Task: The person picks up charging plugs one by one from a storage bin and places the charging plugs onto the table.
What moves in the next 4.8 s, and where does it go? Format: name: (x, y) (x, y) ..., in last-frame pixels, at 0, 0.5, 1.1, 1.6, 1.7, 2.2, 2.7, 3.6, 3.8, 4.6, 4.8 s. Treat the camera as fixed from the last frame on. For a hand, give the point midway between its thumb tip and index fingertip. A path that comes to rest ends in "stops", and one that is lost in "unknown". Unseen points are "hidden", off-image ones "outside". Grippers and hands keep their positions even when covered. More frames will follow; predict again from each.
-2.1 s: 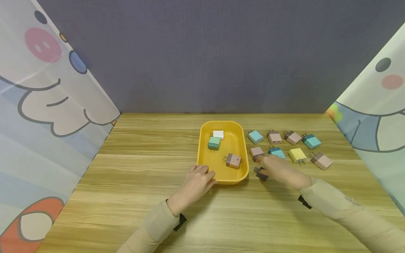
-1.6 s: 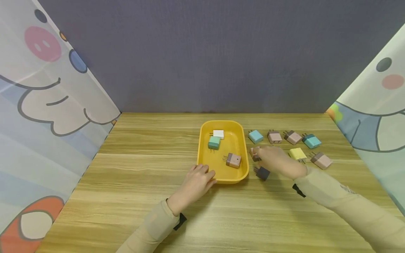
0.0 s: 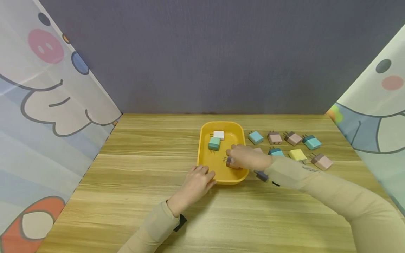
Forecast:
pink and brown charging plug: (233, 162) (233, 162) (231, 162) (231, 163) (231, 163) (230, 163) (231, 162) (235, 159) (240, 157) (256, 156) (260, 156)
right hand: (232, 163) (228, 163) (227, 164) (228, 165) (228, 165) (227, 165) (228, 164) (234, 162) (239, 161) (255, 160) (261, 162)

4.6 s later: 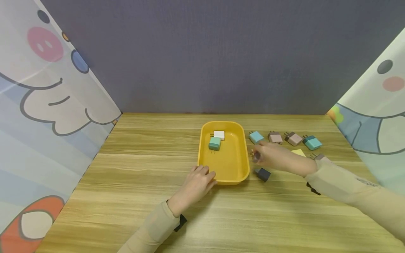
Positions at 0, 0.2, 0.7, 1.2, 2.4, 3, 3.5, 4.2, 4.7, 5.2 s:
pink and brown charging plug: (258, 156) (261, 157) (271, 162) (278, 166) (282, 174) stops
right hand: (256, 161) (262, 162) (272, 165) (280, 169) (283, 176) (283, 177) (283, 177) (276, 170) (270, 161) (260, 154)

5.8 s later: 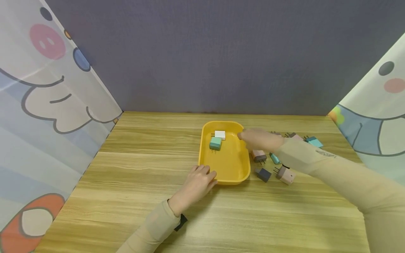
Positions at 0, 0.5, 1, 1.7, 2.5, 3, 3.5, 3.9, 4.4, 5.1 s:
right hand: (246, 146) (237, 145) (229, 144) (217, 140) (212, 142) (212, 144) (213, 146) (213, 148) (216, 147) (220, 150)

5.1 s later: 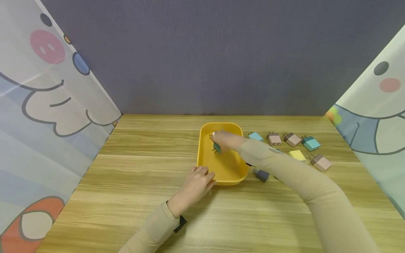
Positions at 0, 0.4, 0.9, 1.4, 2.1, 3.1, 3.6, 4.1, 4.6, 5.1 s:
green charging plug: (217, 148) (219, 150) (224, 149) (232, 149) (248, 149) (272, 151) (282, 155) (293, 160) (299, 165) (303, 169)
right hand: (218, 151) (221, 153) (222, 154) (233, 152) (250, 152) (274, 155) (285, 159) (297, 163) (305, 168) (309, 173)

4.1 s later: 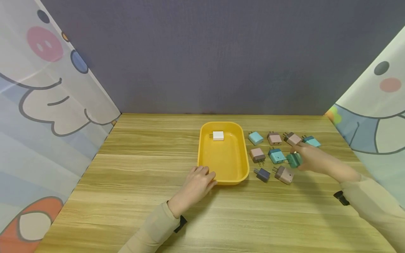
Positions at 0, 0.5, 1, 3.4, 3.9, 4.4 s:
green charging plug: (294, 160) (300, 165) (304, 169) hidden (308, 177) (308, 177)
right hand: (298, 162) (306, 168) (310, 173) unknown

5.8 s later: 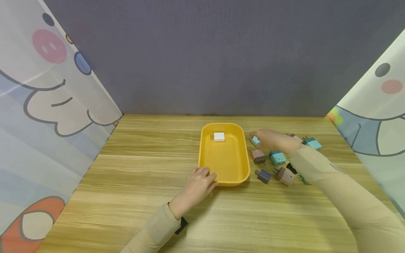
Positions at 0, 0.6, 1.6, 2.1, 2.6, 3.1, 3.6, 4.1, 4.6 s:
right hand: (254, 144) (240, 140) (226, 137) (219, 138) (216, 137) (215, 140) stops

